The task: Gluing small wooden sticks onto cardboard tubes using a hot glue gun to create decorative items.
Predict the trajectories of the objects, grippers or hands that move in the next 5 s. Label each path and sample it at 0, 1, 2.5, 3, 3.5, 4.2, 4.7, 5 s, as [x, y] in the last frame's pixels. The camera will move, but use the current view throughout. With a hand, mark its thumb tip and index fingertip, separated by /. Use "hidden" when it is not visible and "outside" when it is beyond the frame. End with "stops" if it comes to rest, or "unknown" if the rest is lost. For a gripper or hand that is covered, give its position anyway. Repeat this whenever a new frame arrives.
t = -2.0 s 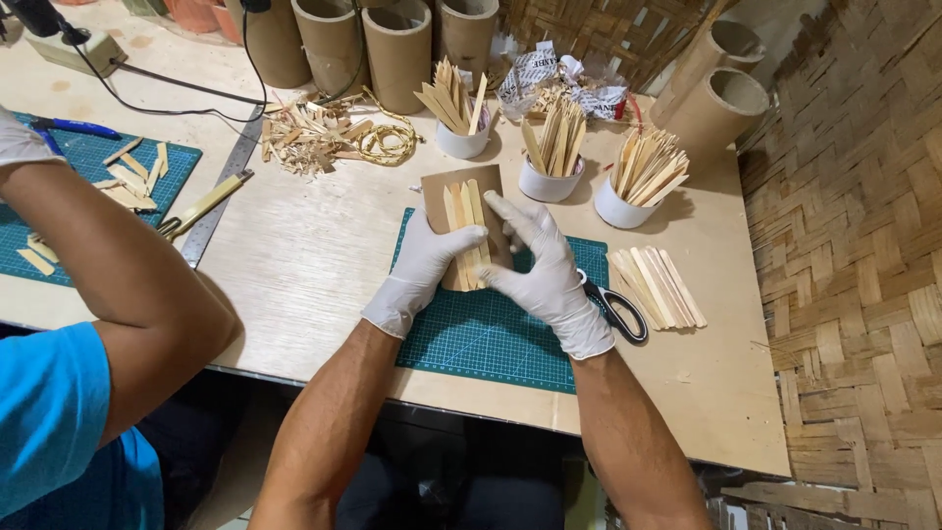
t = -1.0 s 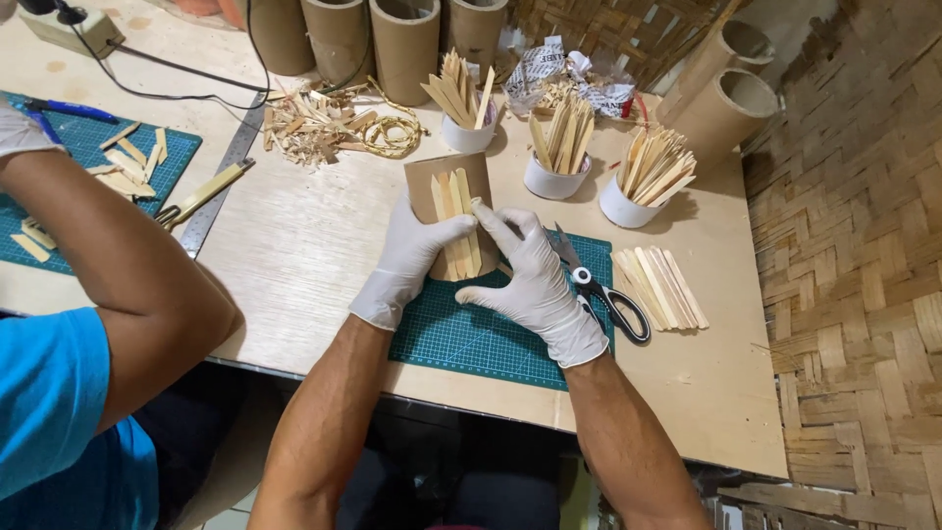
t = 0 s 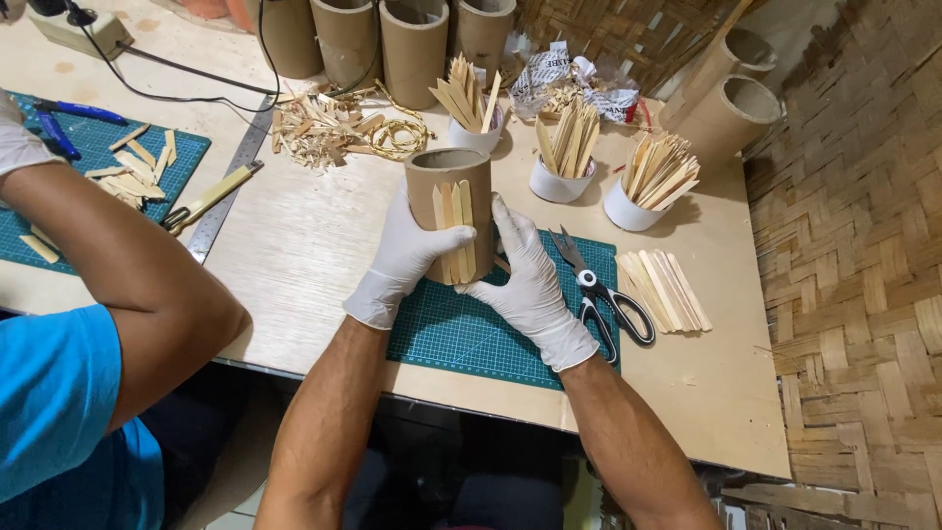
left hand: [486, 240]/[446, 173] [475, 226]/[440, 177] [470, 221]/[435, 175] [469, 220]/[436, 178] [470, 220]/[440, 180] [468, 207]/[438, 182] stops
right hand: [454, 284]/[498, 191] [451, 297]/[464, 235] [506, 227]/[523, 205] [515, 233]/[516, 223] [533, 225]/[536, 229] [632, 166]/[635, 158] [679, 140]/[685, 136] [684, 150]/[687, 144]

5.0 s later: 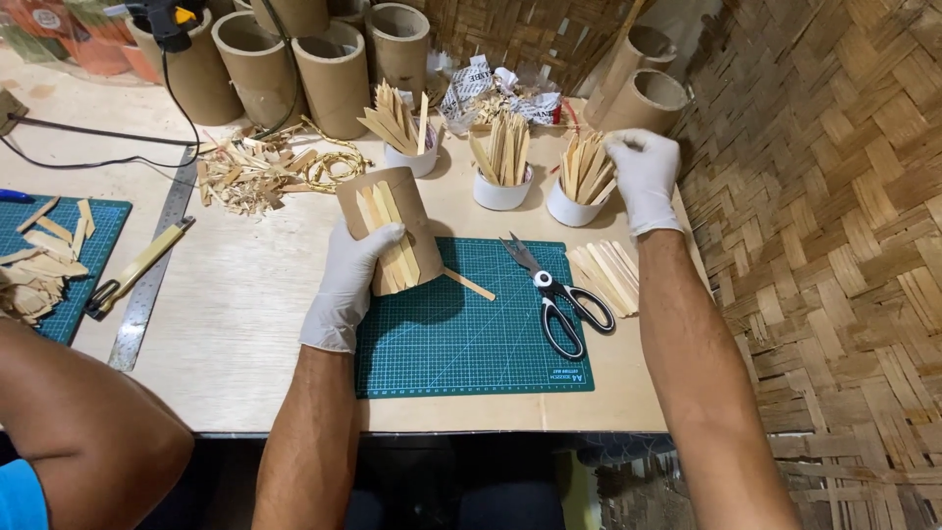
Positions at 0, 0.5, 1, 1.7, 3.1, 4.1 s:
flat wooden craft stick: hidden hidden hidden [492, 216] [522, 137] hidden
right hand: [611, 142]/[613, 136] [511, 171]/[517, 163] [523, 150]/[531, 146] [488, 186]/[488, 170] [523, 151]/[527, 143] [414, 109]/[417, 120]

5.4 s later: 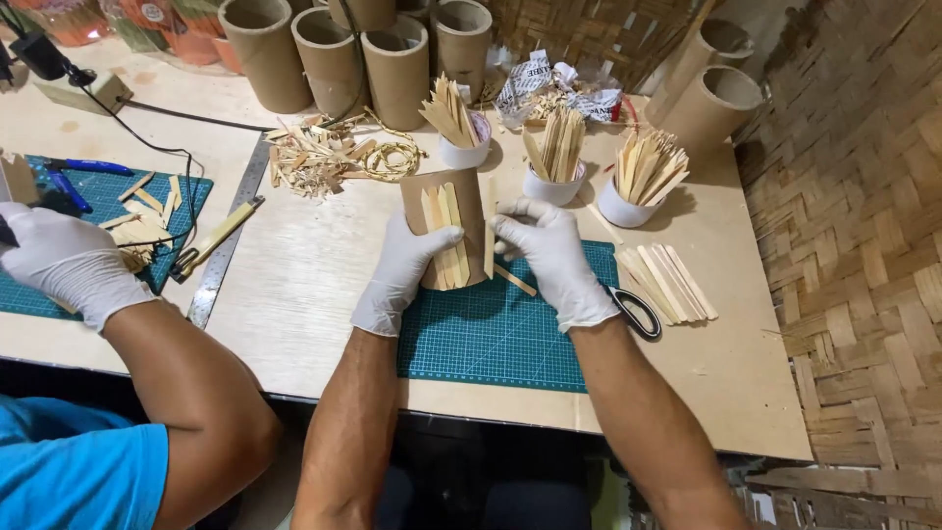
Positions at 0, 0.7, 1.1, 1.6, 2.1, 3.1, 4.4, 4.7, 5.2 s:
pointed wooden craft stick: [490, 230] [468, 236] [468, 238] [464, 235] [465, 236] [463, 235] [459, 240] stops
right hand: [491, 220]/[497, 213] [466, 234]/[475, 219] [463, 234]/[474, 223] [464, 235]/[473, 226] [465, 241]/[472, 230] [456, 253]/[468, 226] [452, 254]/[461, 233] stops

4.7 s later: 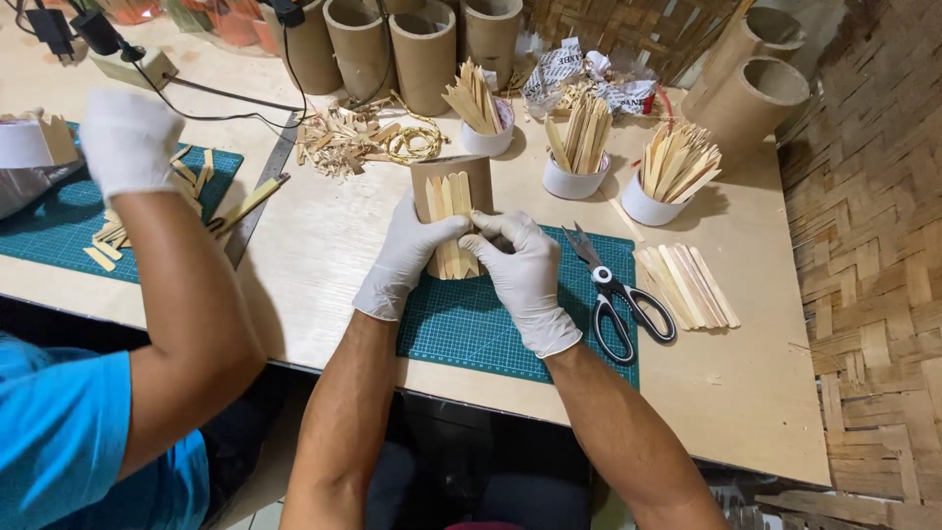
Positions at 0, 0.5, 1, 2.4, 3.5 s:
pointed wooden craft stick: [468, 222] [467, 225] [469, 225] [477, 217] [701, 162]
right hand: [462, 236]/[476, 214] [459, 240]/[473, 219] [460, 237]/[472, 219] [466, 235]/[486, 216] [674, 172]/[687, 171]

